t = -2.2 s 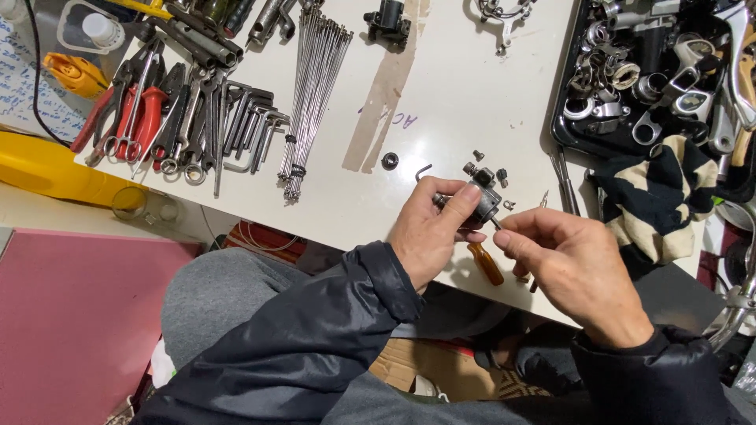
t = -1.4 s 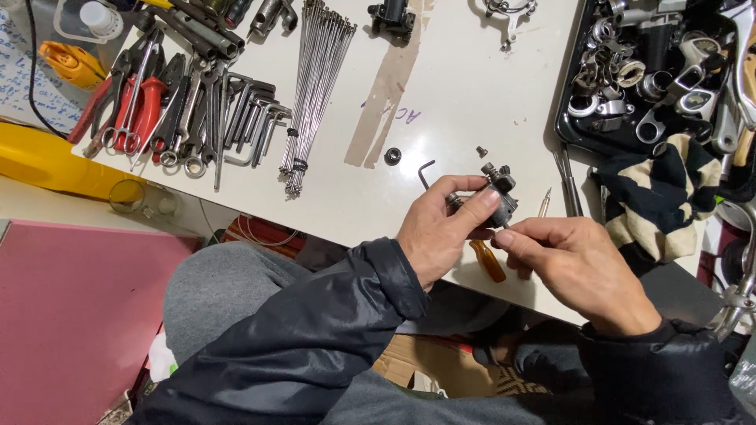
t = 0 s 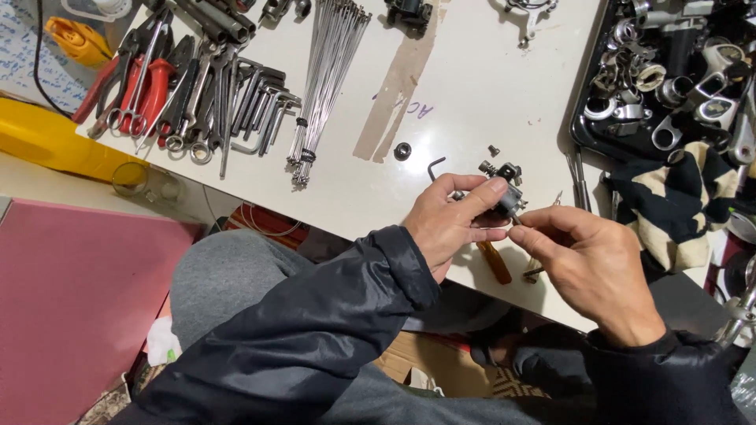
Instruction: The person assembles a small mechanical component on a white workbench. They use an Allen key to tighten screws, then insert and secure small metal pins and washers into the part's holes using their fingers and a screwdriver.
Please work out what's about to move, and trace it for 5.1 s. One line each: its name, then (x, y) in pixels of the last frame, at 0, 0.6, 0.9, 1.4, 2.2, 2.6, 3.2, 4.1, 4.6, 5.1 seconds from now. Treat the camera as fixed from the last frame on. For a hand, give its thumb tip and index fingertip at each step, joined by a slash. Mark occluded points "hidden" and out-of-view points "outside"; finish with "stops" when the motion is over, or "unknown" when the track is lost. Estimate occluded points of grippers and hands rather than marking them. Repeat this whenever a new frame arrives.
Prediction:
black brake caliper body: (500, 198) (501, 203) (499, 202) (499, 201) (499, 197) (495, 191) (494, 190) (512, 189) (513, 192) (515, 197)
dark Allen key: (522, 230) (525, 231) (522, 224) (526, 220) (534, 232) (537, 237) hidden hidden hidden (545, 243)
round metal threaded disc: hidden hidden hidden hidden (518, 204) (515, 225) (512, 231) hidden hidden hidden
left hand: (494, 186)/(490, 187) (500, 190)/(491, 191) (495, 187)/(490, 188) (494, 187)/(488, 185) (491, 182)/(492, 183) (495, 171)/(484, 181) (475, 169)/(503, 187) (494, 182)/(493, 175) (506, 188)/(496, 183) (513, 196)/(500, 182)
right hand: (520, 234)/(520, 228) (518, 236)/(536, 241) (521, 232)/(516, 238) (532, 228)/(530, 221) (524, 216)/(514, 206) (506, 237)/(518, 221) (549, 221)/(544, 205) (533, 205)/(523, 197) (533, 211)/(525, 206) (538, 213)/(521, 207)

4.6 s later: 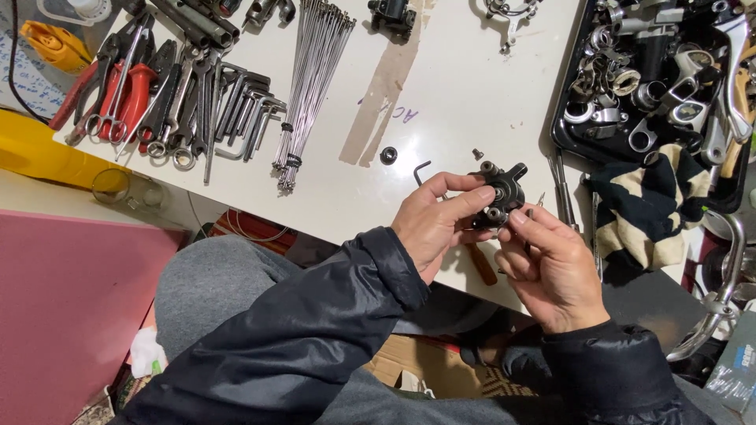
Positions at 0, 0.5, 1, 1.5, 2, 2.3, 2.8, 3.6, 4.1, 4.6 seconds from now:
black brake caliper body: (499, 195) (500, 199) (506, 204) (507, 206) (508, 207) (507, 207) (502, 208) (497, 214) stops
dark Allen key: hidden (530, 244) (534, 242) (536, 243) (540, 245) (542, 247) (541, 248) (557, 222) (550, 222) (552, 238)
left hand: (491, 191)/(482, 185) (498, 198)/(486, 185) (502, 207)/(487, 179) (501, 204)/(490, 178) (495, 196)/(489, 178) (495, 195)/(490, 181) (490, 189)/(487, 185) (479, 200)/(485, 195) (482, 201)/(486, 197) (487, 206)/(488, 201)
right hand: (518, 213)/(510, 208) (522, 215)/(506, 209) (540, 204)/(516, 218) (540, 203)/(522, 218) (537, 200)/(521, 206) (540, 201)/(522, 207) (537, 203)/(517, 207) (523, 224)/(530, 202) (519, 227)/(523, 214) (518, 231)/(516, 214)

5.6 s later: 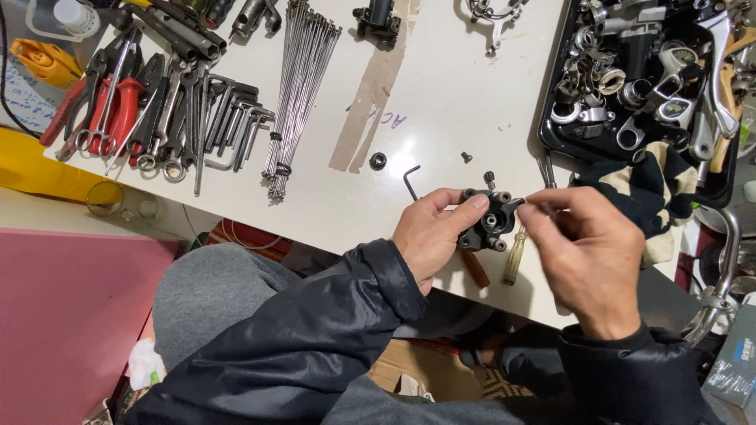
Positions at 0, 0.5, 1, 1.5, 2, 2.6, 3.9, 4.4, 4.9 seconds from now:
black brake caliper body: (490, 218) (490, 220) (483, 236) (488, 250) (494, 251) (495, 253) (503, 246) (504, 243) (503, 239)
dark Allen key: (553, 215) (540, 219) (529, 223) (530, 229) (533, 227) (533, 227) hidden hidden hidden
left hand: (477, 205)/(480, 204) (486, 233)/(487, 207) (482, 242)/(478, 212) (483, 255)/(483, 216) (480, 248)/(486, 231) (480, 246)/(486, 229) (483, 240)/(488, 231) (484, 240)/(486, 229) (484, 237)/(484, 225)
right hand: (528, 213)/(531, 203) (526, 218)/(515, 206) (514, 233)/(505, 221) (514, 240)/(503, 230) (522, 238)/(512, 227) (522, 239)/(510, 228) (534, 239)/(524, 214) (519, 252)/(511, 211) (519, 248)/(510, 214)

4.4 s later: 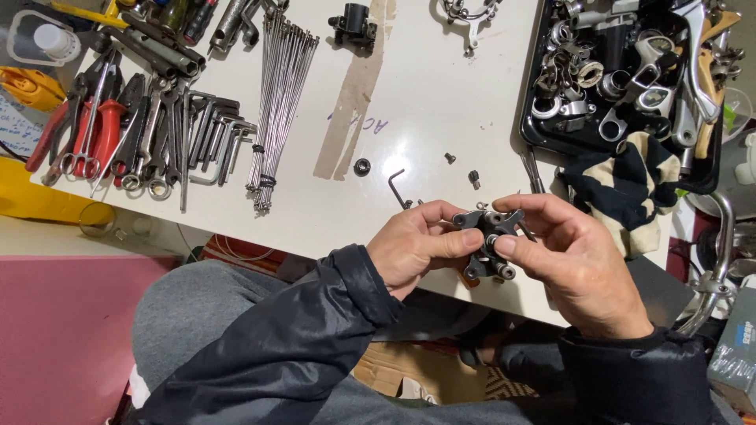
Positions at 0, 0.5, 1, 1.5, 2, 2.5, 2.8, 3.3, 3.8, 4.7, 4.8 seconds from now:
black brake caliper body: (489, 241) (489, 237) (484, 236) (484, 233) (490, 225) (488, 230) (487, 222) (469, 224) stops
left hand: (470, 239)/(472, 227) (469, 236)/(470, 224) (465, 234)/(470, 214) (464, 230)/(466, 208) (470, 241)/(467, 201) (480, 263)/(508, 238) (450, 237)/(454, 169) (441, 218)/(463, 207) (441, 222)/(455, 205) (443, 232)/(463, 214) (445, 236)/(464, 213)
right hand: (504, 249)/(495, 209) (505, 245)/(494, 212) (498, 242)/(488, 209) (500, 243)/(492, 208) (554, 196)/(504, 210) (508, 255)/(493, 216) (505, 251)/(501, 203) (483, 253)/(481, 208) (478, 252)/(476, 207) (462, 259)/(471, 225) (466, 255)/(472, 229)

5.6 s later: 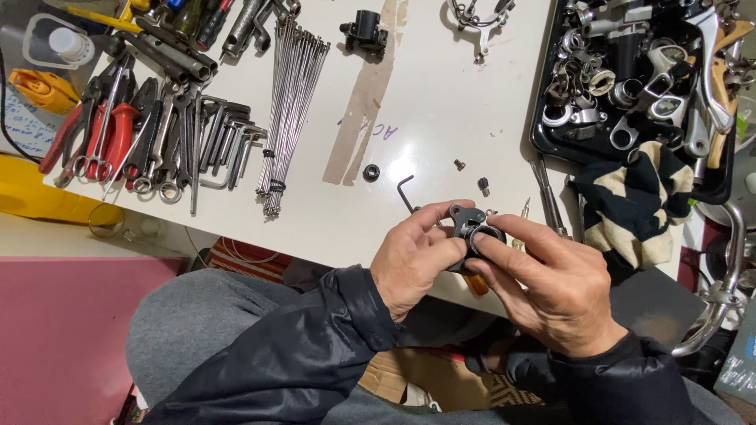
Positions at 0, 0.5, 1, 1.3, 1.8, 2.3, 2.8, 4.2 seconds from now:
black brake caliper body: (475, 237) (477, 241) (475, 232) (480, 234) (486, 230) (484, 232) (478, 237) (451, 214)
left hand: (457, 248)/(471, 206) (456, 257)/(475, 215) (461, 250)/(467, 200) (458, 254)/(474, 205) (460, 242)/(478, 203) (467, 246)/(477, 202) (460, 254)/(480, 209) (435, 201)/(447, 181)
right hand: (476, 262)/(481, 242) (478, 265)/(483, 245) (485, 254)/(487, 232) (487, 258)/(492, 234) (503, 251)/(505, 226) (503, 252)/(503, 226) (479, 267)/(490, 237) (521, 233)/(517, 224)

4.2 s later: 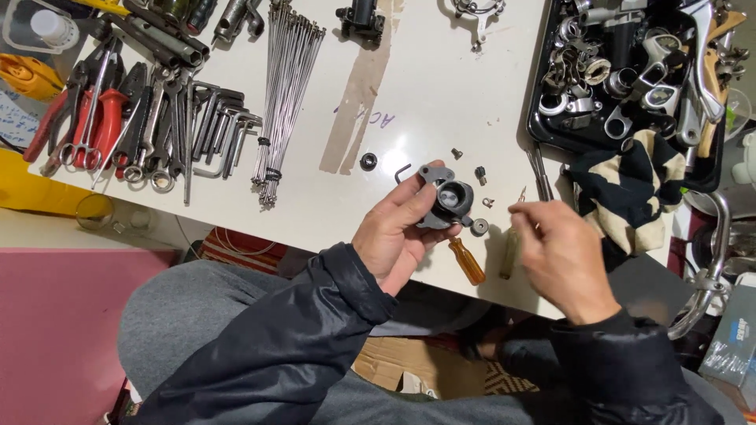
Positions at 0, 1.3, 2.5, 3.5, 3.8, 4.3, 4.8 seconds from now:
black brake caliper body: (446, 199) (446, 201) (451, 206) (470, 212) (468, 218) (457, 202) (443, 200)
left hand: (432, 186)/(442, 167) (429, 186)/(439, 174) (428, 195)/(435, 181) (446, 213)/(465, 215) (449, 213)/(458, 218) (429, 212)/(446, 197) (421, 206)/(435, 198)
right hand: (515, 220)/(511, 212) (485, 231)/(483, 211) (489, 217)/(492, 204) (473, 228)/(483, 194) (471, 235)/(480, 198) (514, 220)/(516, 196) (488, 238)/(488, 219)

